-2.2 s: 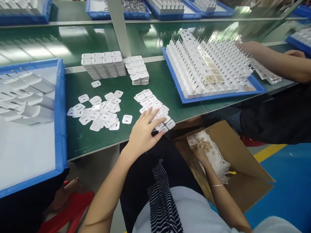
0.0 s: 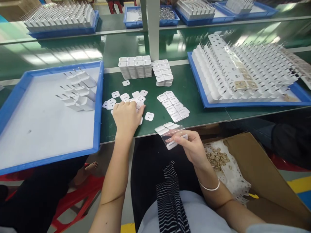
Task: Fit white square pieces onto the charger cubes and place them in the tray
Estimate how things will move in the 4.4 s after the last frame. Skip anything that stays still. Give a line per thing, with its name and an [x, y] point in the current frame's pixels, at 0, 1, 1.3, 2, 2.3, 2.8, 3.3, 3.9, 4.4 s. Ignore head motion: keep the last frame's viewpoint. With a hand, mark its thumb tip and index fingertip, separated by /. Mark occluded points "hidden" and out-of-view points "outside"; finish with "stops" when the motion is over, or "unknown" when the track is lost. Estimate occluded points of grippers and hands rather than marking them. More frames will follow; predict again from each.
clear backing sheet with white square pieces: [171, 135] [175, 139] [174, 140] [174, 144] [171, 142] [180, 136] [174, 136] [171, 140] [171, 141]
left hand: [142, 105]/[137, 109] [174, 140]/[180, 134] [169, 132]/[175, 137] [174, 140]/[178, 140] [165, 131]/[168, 138] [133, 99]/[134, 106] [162, 121]/[162, 109] [171, 146]/[176, 135] [173, 148]/[177, 135]
right hand: [172, 138]/[171, 141] [170, 143]/[168, 145] [170, 146]/[169, 149] [171, 147]/[169, 150] [170, 149]/[167, 149] [179, 138]/[178, 137] [173, 139]/[171, 138] [170, 146]/[169, 138] [169, 143]/[168, 139]

